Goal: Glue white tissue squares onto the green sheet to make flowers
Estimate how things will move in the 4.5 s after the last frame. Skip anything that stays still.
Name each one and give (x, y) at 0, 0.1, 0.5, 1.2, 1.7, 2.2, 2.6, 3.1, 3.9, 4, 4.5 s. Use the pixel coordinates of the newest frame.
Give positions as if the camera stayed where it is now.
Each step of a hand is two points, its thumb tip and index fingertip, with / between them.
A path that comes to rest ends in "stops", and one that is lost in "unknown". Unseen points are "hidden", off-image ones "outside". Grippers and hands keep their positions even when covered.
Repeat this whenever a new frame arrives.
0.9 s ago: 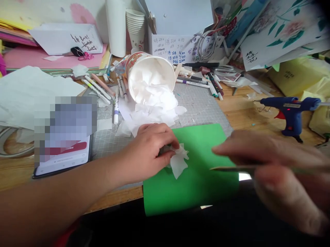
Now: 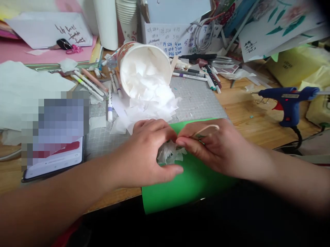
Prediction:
wooden craft stick: (197, 135) (192, 133) (213, 122) (175, 106) (192, 95) (189, 134) (241, 115) (237, 179) (217, 145) (222, 151) (220, 156)
white tissue square: hidden hidden hidden (166, 113) (172, 113) (178, 156) (182, 155) (182, 157) (181, 149) stops
left hand: (178, 163)/(176, 146) (179, 168)/(176, 144) (170, 147)/(174, 144) (167, 148)/(174, 145) (169, 148)/(174, 145) (172, 147)/(175, 146) (172, 151)/(174, 145) (169, 152)/(175, 145) (171, 148)/(174, 145) stops
right hand: (178, 143)/(181, 151) (176, 139)/(179, 147) (198, 118)/(200, 136) (175, 111)/(168, 110) (178, 115)/(179, 116) (179, 154)/(182, 156) (219, 116)/(203, 142) (207, 185)/(202, 172) (198, 147)/(197, 155) (204, 153)/(201, 160) (193, 158)/(193, 161)

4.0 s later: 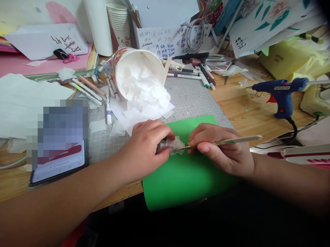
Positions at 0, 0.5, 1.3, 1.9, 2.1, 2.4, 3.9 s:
wooden craft stick: (214, 144) (213, 149) (221, 110) (167, 94) (178, 81) (184, 88) (198, 100)
white tissue square: hidden hidden hidden hidden hidden (168, 103) (181, 108)
left hand: (169, 146)/(172, 142) (169, 147)/(172, 143) (171, 147)/(174, 143) (171, 153)/(173, 145) (170, 152)/(173, 146) (168, 151)/(174, 146) (169, 146)/(175, 143)
right hand: (198, 148)/(196, 154) (188, 153)/(190, 156) (213, 102)/(207, 123) (164, 100)/(160, 98) (168, 95)/(171, 96) (171, 96)/(172, 98) (184, 113)/(191, 119)

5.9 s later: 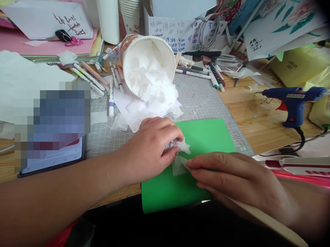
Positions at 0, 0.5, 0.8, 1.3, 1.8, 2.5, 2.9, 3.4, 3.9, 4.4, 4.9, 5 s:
wooden craft stick: (237, 204) (222, 166) (208, 142) (228, 141) (223, 156) (226, 133) (228, 128) (236, 114) (184, 128) (195, 106) (194, 104) (194, 112)
green paper sheet: (188, 170) (188, 170) (188, 170) (188, 170) (188, 170) (188, 170) (188, 170) (188, 170) (188, 170) (188, 170) (197, 177) (196, 175)
white tissue flower: (178, 146) (178, 146) (178, 146) (178, 146) (178, 146) (178, 146) (178, 146) (178, 146) (178, 146) (178, 146) (170, 148) (171, 148)
white tissue square: (180, 165) (182, 152) (178, 149) hidden hidden hidden hidden hidden hidden hidden hidden hidden
left hand: (177, 146)/(181, 144) (174, 149)/(180, 145) (177, 158)/(179, 146) (176, 158)/(178, 145) (176, 156)/(180, 145) (173, 142)/(178, 141) (173, 146)/(185, 147) (166, 185)/(183, 167) (155, 182)/(155, 163) (155, 176)/(151, 154) (161, 130)/(167, 124) (162, 130)/(166, 126)
right hand: (204, 186)/(194, 180) (198, 161)/(188, 159) (187, 148)/(189, 157) (201, 149)/(195, 149) (196, 157)/(188, 156) (202, 143)/(202, 149) (204, 135)/(201, 145) (222, 109)/(211, 123) (187, 139)/(179, 134) (181, 116)/(179, 109) (187, 121)/(182, 116) (193, 128)/(182, 121)

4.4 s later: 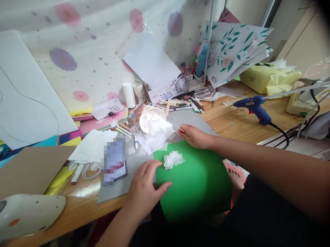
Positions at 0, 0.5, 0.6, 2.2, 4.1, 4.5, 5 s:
wooden craft stick: (182, 130) (181, 130) (181, 134) hidden (193, 121) stops
green paper sheet: (193, 180) (193, 177) (193, 177) (185, 172) (182, 159) stops
blue hot glue gun: (253, 105) (253, 105) (253, 105) (253, 105) (265, 99) (207, 142) (207, 157)
white tissue flower: (173, 160) (173, 160) (174, 161) (170, 158) (168, 154) stops
left hand: (165, 178)/(161, 165) (165, 150)/(169, 145) (166, 149)/(168, 147) (162, 144)/(155, 147) (195, 177)/(196, 174) (195, 179)/(196, 174) (190, 178)/(196, 177)
right hand: (176, 138)/(175, 134) (180, 141)/(177, 138) (185, 144)/(177, 141) unknown

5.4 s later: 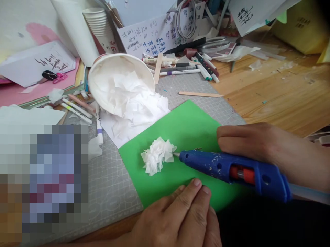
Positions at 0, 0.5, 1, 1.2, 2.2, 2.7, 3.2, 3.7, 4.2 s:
blue hot glue gun: hidden (241, 160) (241, 162) (242, 163) hidden hidden (235, 160) (244, 170) (246, 176)
left hand: (211, 224)/(210, 210) (211, 232)/(210, 213) (206, 211)/(208, 211) (206, 213)/(207, 211) (205, 215)/(208, 212) (209, 220)/(209, 213) stops
right hand: (221, 166)/(238, 170) (222, 165)/(241, 163) (223, 164)/(232, 165) (228, 163)/(234, 165) unknown

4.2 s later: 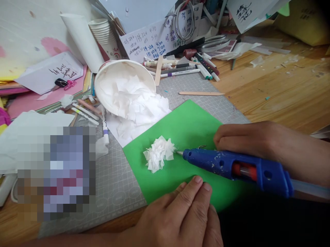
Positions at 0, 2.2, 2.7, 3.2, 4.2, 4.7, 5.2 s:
wooden craft stick: (201, 93) (201, 93) (201, 93) (201, 93) (249, 39) (234, 98) (224, 106)
blue hot glue gun: (240, 169) (210, 127) (301, 62) outside stops
white tissue square: hidden hidden hidden hidden hidden (167, 125) (176, 128)
small bunch of white tissue squares: hidden hidden hidden hidden (140, 110) (155, 105) (152, 124)
left hand: (207, 214)/(210, 207) (214, 236)/(211, 208) (205, 203)/(209, 198) (210, 218)/(211, 203) (141, 104)/(147, 107) (163, 119)/(159, 118) (168, 130)/(166, 123)
right hand: (224, 169)/(236, 168) (234, 124)/(235, 114) (281, 79)/(281, 77) (225, 101)/(218, 97) (231, 54)/(233, 65) (185, 121)/(192, 107) (187, 124)/(197, 116)

